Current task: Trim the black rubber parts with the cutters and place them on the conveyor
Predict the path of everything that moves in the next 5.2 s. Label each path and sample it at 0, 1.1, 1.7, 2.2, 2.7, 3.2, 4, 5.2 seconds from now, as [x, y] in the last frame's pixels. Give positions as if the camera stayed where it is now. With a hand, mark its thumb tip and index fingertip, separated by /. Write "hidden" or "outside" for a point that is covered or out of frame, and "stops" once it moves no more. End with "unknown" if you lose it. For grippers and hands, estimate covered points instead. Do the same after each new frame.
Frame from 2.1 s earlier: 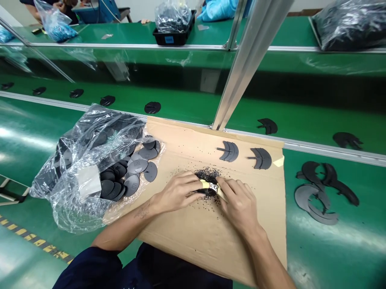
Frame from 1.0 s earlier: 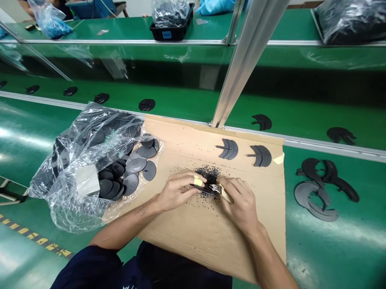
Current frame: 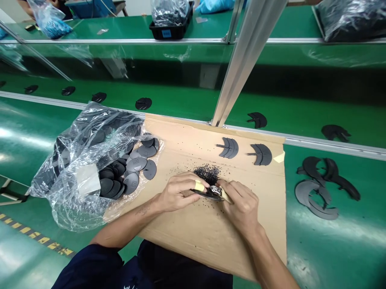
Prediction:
yellow-handled cutters: [221, 193] [225, 199] [223, 194] [212, 198] [215, 195] [233, 193] [232, 189] [236, 189]
black disc and curved part assembly: [206, 193] [204, 190] [198, 109] [187, 108] stops
black curved rubber part: [258, 120] [258, 120] [258, 120] [258, 120] [270, 127] [218, 183] [214, 183] [216, 191]
black oval rubber disc: [147, 140] [147, 140] [147, 140] [147, 140] [147, 140] [147, 140] [149, 144] [193, 178]
left hand: [204, 193]/[206, 193] [207, 181]/[206, 180] [198, 99]/[197, 100] [260, 135]/[258, 129] [264, 127]/[259, 127] [212, 179]/[210, 184] [152, 144]/[154, 135] [201, 174]/[202, 162]
right hand: [226, 185]/[215, 182] [226, 191]/[216, 186] [230, 192]/[218, 183] [216, 195]/[207, 189] [223, 194]/[212, 186] [223, 187]/[224, 180] [219, 184]/[220, 178] [219, 183]/[221, 181]

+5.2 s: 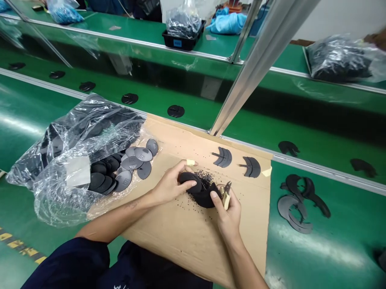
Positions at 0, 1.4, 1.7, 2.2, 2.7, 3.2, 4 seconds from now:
yellow-handled cutters: [226, 196] [219, 199] [218, 203] stops
black curved rubber part: [208, 197] [204, 199] [204, 194] [203, 197] [203, 197] [201, 193] [201, 188]
black oval rubber disc: [189, 181] [195, 194] [194, 192] [191, 194] [191, 194] [191, 190] [197, 198]
left hand: [196, 179]/[197, 167] [202, 190]/[203, 189] [203, 196]/[204, 187] [202, 199]/[207, 189] [201, 198]/[207, 191] [202, 198]/[206, 186] [199, 196]/[207, 193]
right hand: [212, 188]/[213, 188] [204, 193]/[206, 190] [206, 195]/[206, 194] stops

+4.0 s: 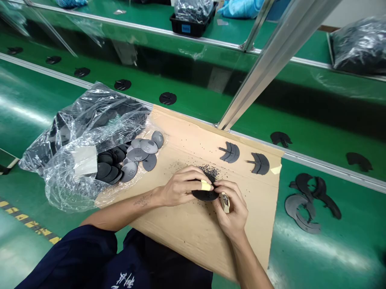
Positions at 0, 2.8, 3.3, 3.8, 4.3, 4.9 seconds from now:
yellow-handled cutters: [225, 201] [236, 192] [235, 193] [238, 195] [238, 197] [234, 200]
black curved rubber part: [208, 183] outside hidden hidden hidden hidden
black oval rubber disc: [204, 193] [217, 192] [214, 194] [218, 196] [219, 196] [211, 203]
black curved rubber part: [280, 139] [280, 139] [280, 139] [280, 139] [281, 137] [203, 158]
right hand: [214, 193]/[214, 190] [230, 192]/[224, 180] [226, 194]/[219, 181] [230, 196]/[224, 188] [232, 196]/[225, 189] [223, 200]/[218, 195]

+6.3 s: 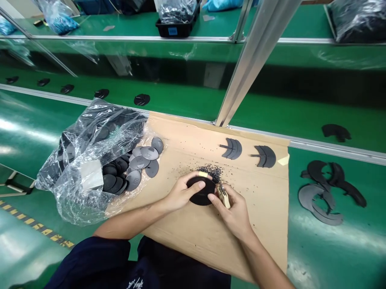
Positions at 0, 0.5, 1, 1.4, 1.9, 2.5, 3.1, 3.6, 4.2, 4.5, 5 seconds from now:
yellow-handled cutters: [224, 196] [226, 194] [223, 195] [225, 206] [223, 205] [222, 204] [225, 196] [218, 196] [216, 191] [222, 191] [225, 196]
black oval rubber disc: [201, 191] [202, 193] [203, 194] [200, 193] [199, 193] [199, 193] [198, 186] [198, 190] [202, 191] [199, 181] [209, 186]
black curved rubber part: [202, 178] [206, 182] [207, 187] [206, 194] [204, 194] [204, 194] [202, 188] [203, 191] [210, 193] [207, 179] [213, 194]
left hand: [207, 181]/[209, 178] [206, 185]/[210, 178] [207, 189]/[211, 180] [209, 203]/[214, 187] [208, 198]/[213, 187] [209, 198]/[211, 188] [206, 192]/[207, 184] [206, 196]/[208, 188] [205, 193]/[208, 186] [204, 185]/[204, 177] [204, 183]/[216, 180]
right hand: [208, 192]/[213, 194] [210, 192]/[214, 194] [209, 192]/[213, 193] [213, 197]/[211, 196] [212, 196]/[208, 195] [212, 196]/[209, 194] [215, 190]/[213, 186] [217, 190]/[212, 185] [221, 188]/[214, 180] [217, 187]/[215, 182] [222, 190]/[216, 184]

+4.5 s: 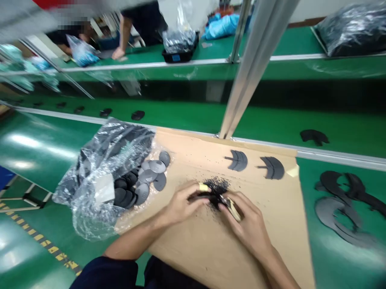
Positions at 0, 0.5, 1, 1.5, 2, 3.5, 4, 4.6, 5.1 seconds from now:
yellow-handled cutters: [230, 207] [233, 212] [222, 218] [242, 219] [230, 211] [228, 211] [244, 211] [231, 212] [222, 213]
black oval rubber disc: [206, 196] [217, 201] [218, 202] [214, 206] [213, 213] [211, 212] [212, 198] [214, 189] [193, 121]
black curved rubber part: [213, 195] [224, 204] [222, 202] [220, 204] [219, 213] [218, 213] [220, 199] [220, 190] [197, 121]
left hand: [212, 201]/[211, 192] [212, 198]/[223, 195] [209, 197]/[217, 195] [205, 200]/[215, 197] [209, 207]/[214, 203] [215, 219]/[217, 205] [217, 201]/[213, 196] [215, 184]/[215, 182] [200, 118]/[198, 114]
right hand: [225, 203]/[223, 197] [230, 206]/[224, 199] [228, 211]/[215, 206] [231, 209]/[226, 203] [232, 205]/[223, 198] [231, 203]/[223, 199] [230, 203]/[227, 196] unknown

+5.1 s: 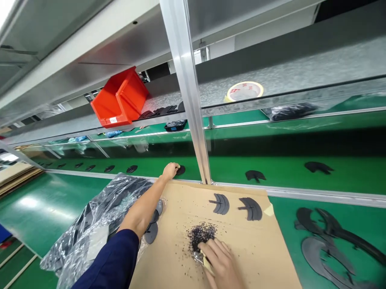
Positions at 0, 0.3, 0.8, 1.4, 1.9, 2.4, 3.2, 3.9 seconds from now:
yellow-handled cutters: [203, 261] [202, 266] [200, 269] [214, 255] [213, 246] [217, 242] [213, 250] [207, 256]
black oval rubber disc: [179, 170] [178, 174] [170, 172] stops
black curved rubber part: [182, 169] [181, 173] [173, 171] stops
black curved rubber part: [255, 175] [255, 175] [255, 175] [229, 184] [197, 242] [200, 243] [199, 245] [196, 249]
black oval rubber disc: [146, 211] [146, 211] [146, 211] [146, 211] [146, 211] [159, 221] [188, 244] [183, 242]
left hand: [183, 167]/[181, 164] [181, 173]/[180, 171] [247, 189]/[252, 195] [222, 176]/[225, 180] [168, 225]/[172, 222] [158, 218]/[160, 215] [190, 241]/[193, 228] [190, 249]/[194, 239]
right hand: [210, 259]/[198, 245] [206, 264]/[197, 253] [201, 270]/[197, 258] [214, 251]/[207, 237] [198, 241]/[204, 237] [199, 235]/[208, 236] [197, 243]/[201, 245] [196, 251]/[195, 244]

